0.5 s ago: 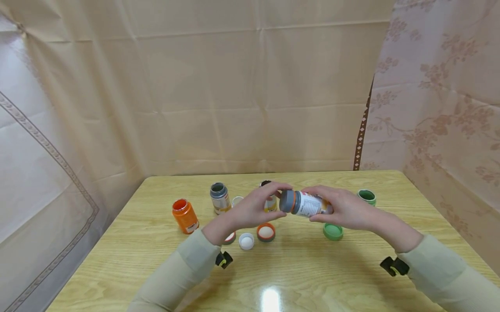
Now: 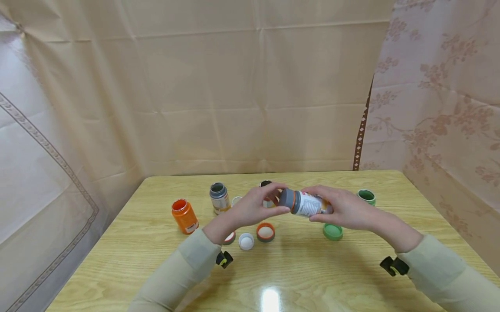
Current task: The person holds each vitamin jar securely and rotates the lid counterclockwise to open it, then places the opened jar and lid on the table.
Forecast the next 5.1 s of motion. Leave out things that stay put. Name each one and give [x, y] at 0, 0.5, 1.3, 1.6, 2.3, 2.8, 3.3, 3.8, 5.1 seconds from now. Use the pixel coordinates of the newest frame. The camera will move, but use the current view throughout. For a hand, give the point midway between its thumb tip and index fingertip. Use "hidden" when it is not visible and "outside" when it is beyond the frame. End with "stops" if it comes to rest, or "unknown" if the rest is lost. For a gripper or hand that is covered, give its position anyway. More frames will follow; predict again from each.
gray vitamin jar with white and yellow label: [311, 205] [311, 205] [311, 205] [311, 204] [311, 199] [307, 192] [301, 190] [303, 192] [306, 200]
gray lid with orange inner rim: [287, 200] [286, 201] [284, 199] [279, 200] [271, 201] [270, 209] [273, 212] [282, 214] [295, 228]
left hand: [290, 200] [290, 202] [289, 199] [285, 201] [276, 203] [273, 209] [277, 213] [285, 215] [296, 229]
right hand: [306, 206] [306, 206] [306, 205] [307, 206] [309, 200] [304, 193] [300, 191] [302, 192] [305, 198]

